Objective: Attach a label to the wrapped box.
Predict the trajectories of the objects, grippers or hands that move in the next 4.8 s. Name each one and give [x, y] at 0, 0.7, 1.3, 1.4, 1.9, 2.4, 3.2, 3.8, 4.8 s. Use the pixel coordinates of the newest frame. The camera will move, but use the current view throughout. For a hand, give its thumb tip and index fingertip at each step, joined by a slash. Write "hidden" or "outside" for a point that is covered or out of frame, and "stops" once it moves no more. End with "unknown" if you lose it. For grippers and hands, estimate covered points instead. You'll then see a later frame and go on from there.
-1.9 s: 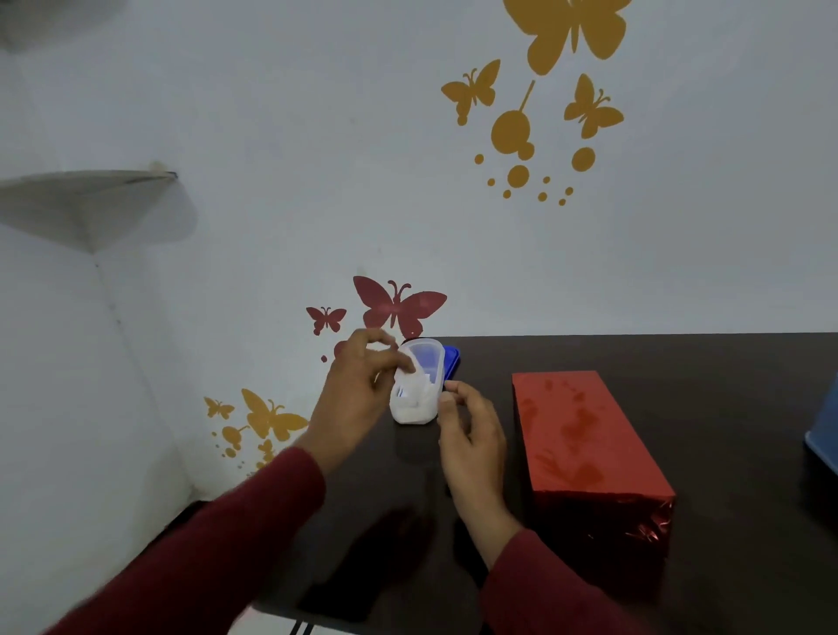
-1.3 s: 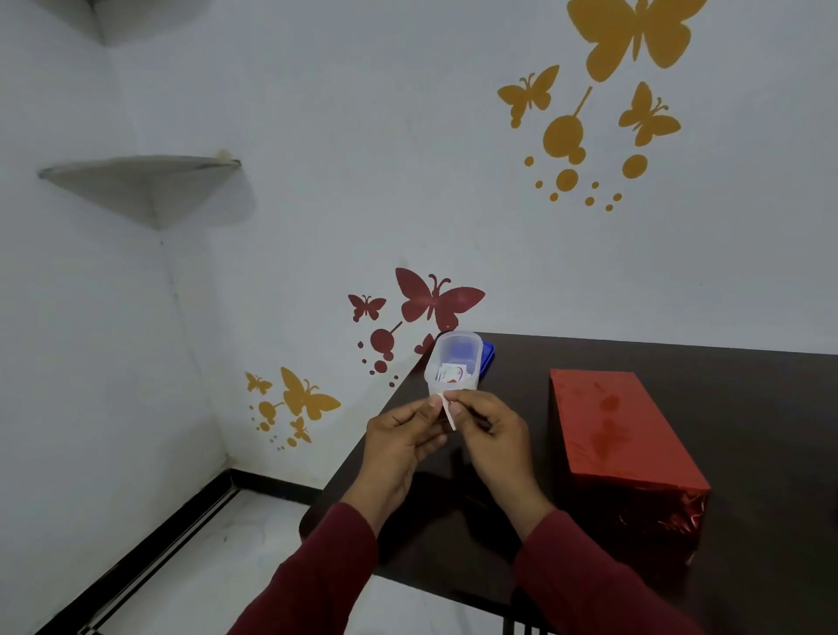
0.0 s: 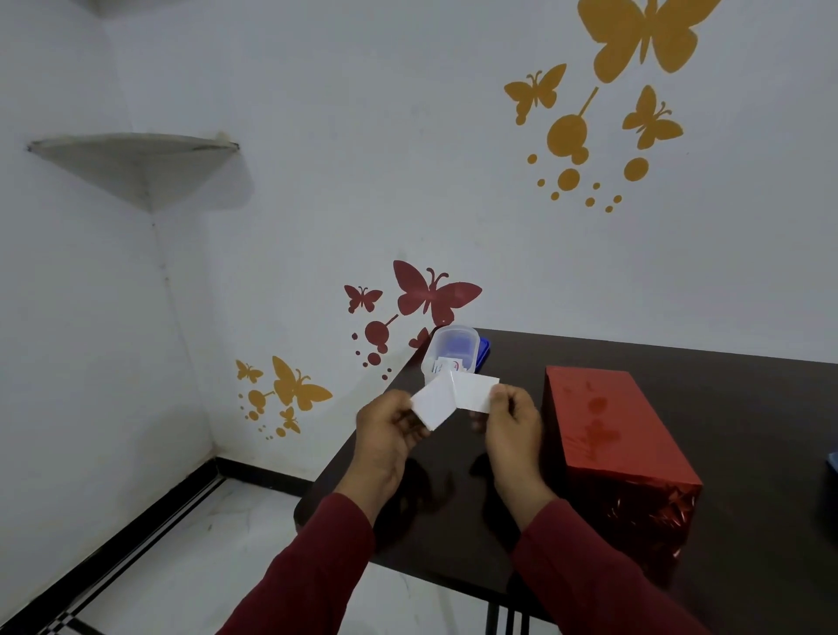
printed gift label sticker: [477, 391] [442, 395] [521, 356] [552, 345] [618, 374] [607, 385] [598, 383] stops
white label backing paper: [433, 402] [450, 417] [465, 430] stops
clear plastic container: [450, 355] [450, 355] [450, 355] [450, 355] [450, 355] [450, 355] [450, 355] [452, 363] [434, 329]
blue oval lid: [483, 351] [483, 351] [483, 351] [483, 351] [483, 351] [483, 351] [483, 351] [482, 352] [457, 310]
left hand: [409, 398]/[418, 403] [422, 388]/[435, 398] [492, 360]/[488, 363] [524, 349]/[514, 358] [589, 371]/[559, 377] [560, 377]/[552, 376] [531, 363]/[543, 370] [436, 346]/[423, 351] [423, 294]/[409, 318]
right hand: [500, 390]/[489, 396] [439, 401]/[434, 397] [544, 352]/[536, 358] [577, 345]/[577, 348] [617, 374]/[643, 384] [624, 384]/[626, 374] [639, 357]/[628, 355] [497, 340]/[497, 337] [432, 310]/[435, 308]

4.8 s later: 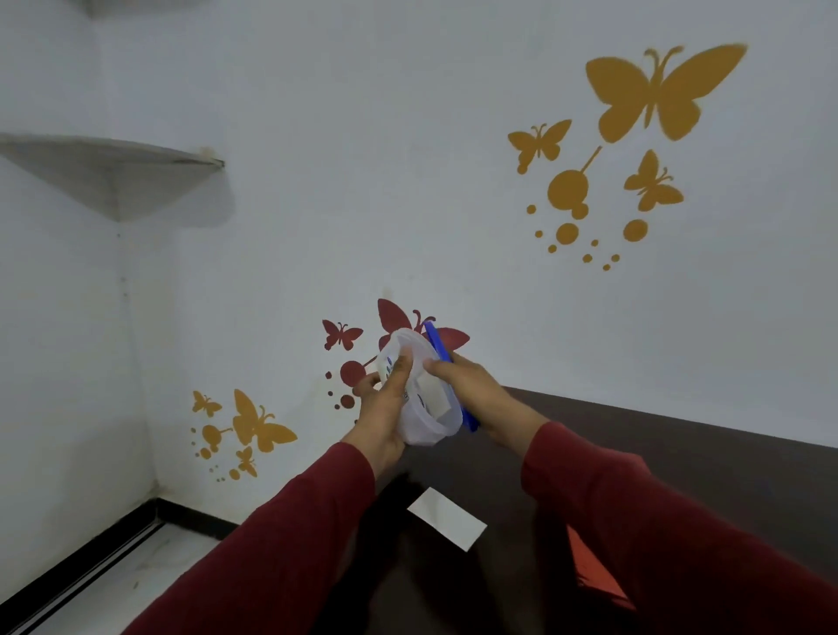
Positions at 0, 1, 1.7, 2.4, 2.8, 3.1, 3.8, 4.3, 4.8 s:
clear plastic container: [422, 390] [576, 374] [491, 384] [453, 388] [439, 406] stops
blue oval lid: [448, 367] [602, 334] [561, 355] [456, 343] [442, 375] [442, 381] stops
left hand: [412, 348]/[393, 370] [589, 293]/[562, 319] [516, 302]/[540, 360] [449, 330]/[447, 338] [426, 374]/[424, 378] [420, 372]/[423, 380] outside/[794, 464] outside outside
right hand: [420, 366]/[423, 362] [625, 315]/[580, 345] [613, 262]/[549, 311] [482, 313]/[467, 342] [452, 368]/[447, 371] [462, 373]/[454, 375] outside outside outside

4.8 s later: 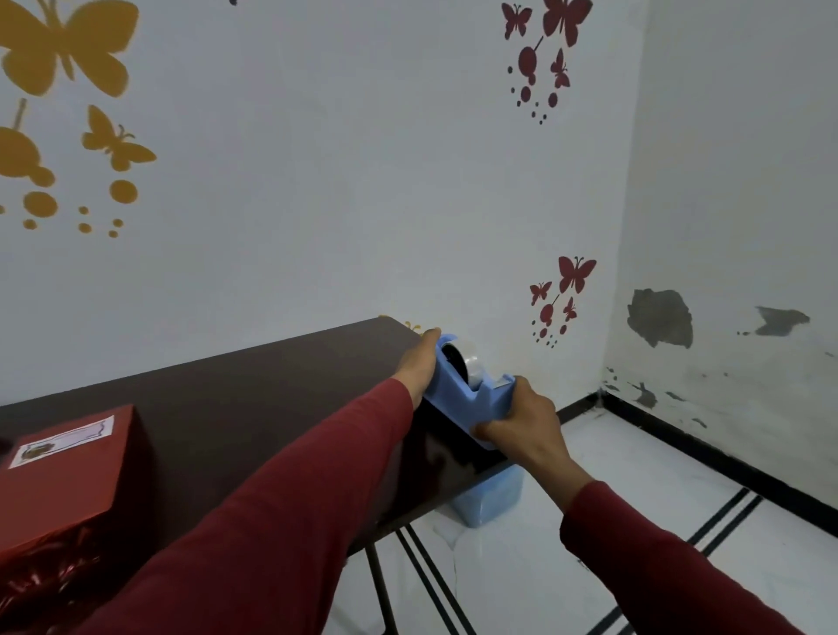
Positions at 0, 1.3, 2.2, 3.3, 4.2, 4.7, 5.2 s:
printed gift label sticker: [63, 441] [71, 435] [173, 362] stops
white label backing paper: outside outside outside [71, 569] [206, 332] [233, 148] [530, 154]
box wrapped in red foil: [63, 495] [75, 474] [187, 401] stops
left hand: [441, 329]/[456, 343] [6, 507]/[39, 502] [89, 416]/[101, 422] [26, 591]/[37, 554] [189, 324]/[185, 307] [224, 144]/[221, 120] [530, 165]/[531, 144]
right hand: [478, 431]/[504, 384] [84, 479]/[83, 482] [186, 393]/[215, 388] [52, 580]/[47, 558] [210, 341]/[206, 321] [247, 172]/[234, 151] [536, 160]/[528, 161]

